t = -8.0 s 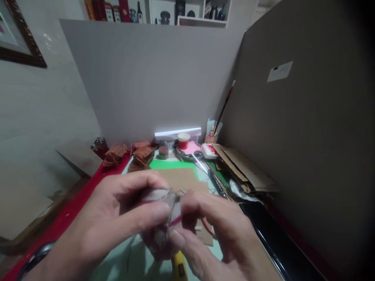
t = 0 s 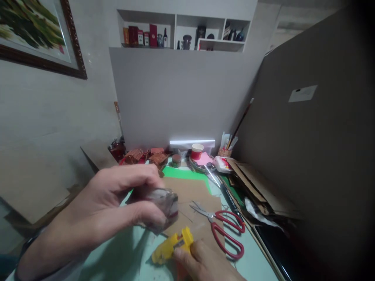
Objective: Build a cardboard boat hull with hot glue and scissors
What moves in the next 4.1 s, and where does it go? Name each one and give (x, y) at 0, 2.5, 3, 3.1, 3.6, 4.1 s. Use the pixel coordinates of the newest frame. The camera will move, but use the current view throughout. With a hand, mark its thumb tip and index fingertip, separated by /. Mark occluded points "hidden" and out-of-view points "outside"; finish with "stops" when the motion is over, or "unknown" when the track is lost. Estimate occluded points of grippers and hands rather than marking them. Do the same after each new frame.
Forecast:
cardboard boat hull with red and white print: (157, 209) (167, 216) (167, 219) (167, 219) (170, 219) (172, 221)
left hand: (160, 205)/(151, 213) (175, 186)/(163, 213) (173, 187)/(160, 214) (173, 186)/(162, 215) (178, 184)/(171, 206) (178, 188)/(169, 213)

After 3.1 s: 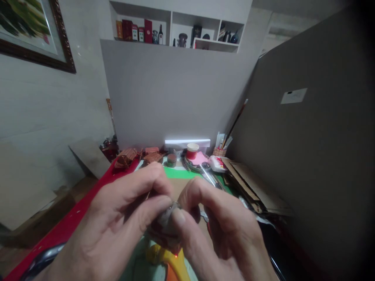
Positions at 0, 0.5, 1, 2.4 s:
cardboard boat hull with red and white print: (165, 228) (168, 228) (170, 230) (154, 240)
left hand: (171, 191)/(159, 223) (177, 188)/(169, 213) (176, 192)/(167, 220) (157, 157)/(145, 177)

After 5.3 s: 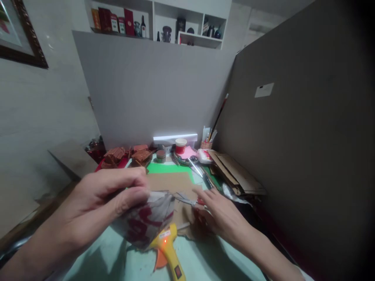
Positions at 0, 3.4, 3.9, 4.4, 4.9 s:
cardboard boat hull with red and white print: (146, 219) (153, 212) (143, 217) (144, 220) (148, 221)
red-handled scissors: (198, 205) hidden hidden (208, 243) (225, 222)
left hand: (145, 186)/(133, 213) (149, 217)/(139, 211) (143, 230)/(138, 220) (141, 236)/(128, 226) (138, 231)/(139, 216)

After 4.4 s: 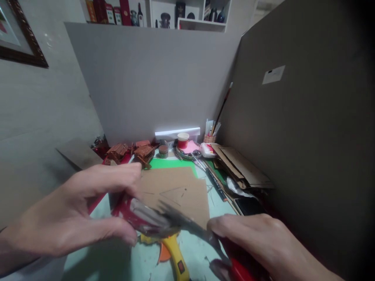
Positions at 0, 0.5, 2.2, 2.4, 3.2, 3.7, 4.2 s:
cardboard boat hull with red and white print: (142, 216) (145, 217) (129, 214) (129, 211) (163, 198) (168, 201) (152, 199)
red-handled scissors: (211, 240) (229, 219) (195, 236) stops
left hand: (138, 233)/(126, 222) (133, 228)/(137, 212) (126, 144)/(162, 158) (131, 140)/(159, 140) (162, 164)/(169, 164) (163, 171)/(169, 179) (156, 165)/(160, 167)
right hand: (212, 255)/(223, 263) (223, 257)/(217, 237) (124, 216)/(134, 183) (126, 196)/(136, 173) (174, 168)/(168, 174) (174, 175)/(165, 180) (184, 173)/(176, 180)

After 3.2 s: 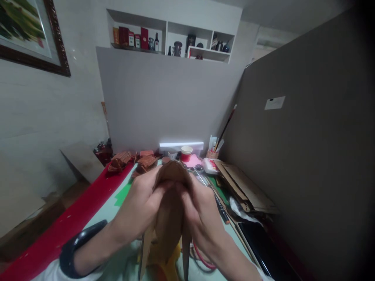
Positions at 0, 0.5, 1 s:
cardboard boat hull with red and white print: (169, 215) (174, 218) (161, 216)
left hand: (170, 179)/(177, 180) (171, 187)/(176, 195) (166, 181)/(169, 183)
right hand: (181, 185)/(174, 189) (181, 192)/(171, 196) (193, 192)/(185, 199)

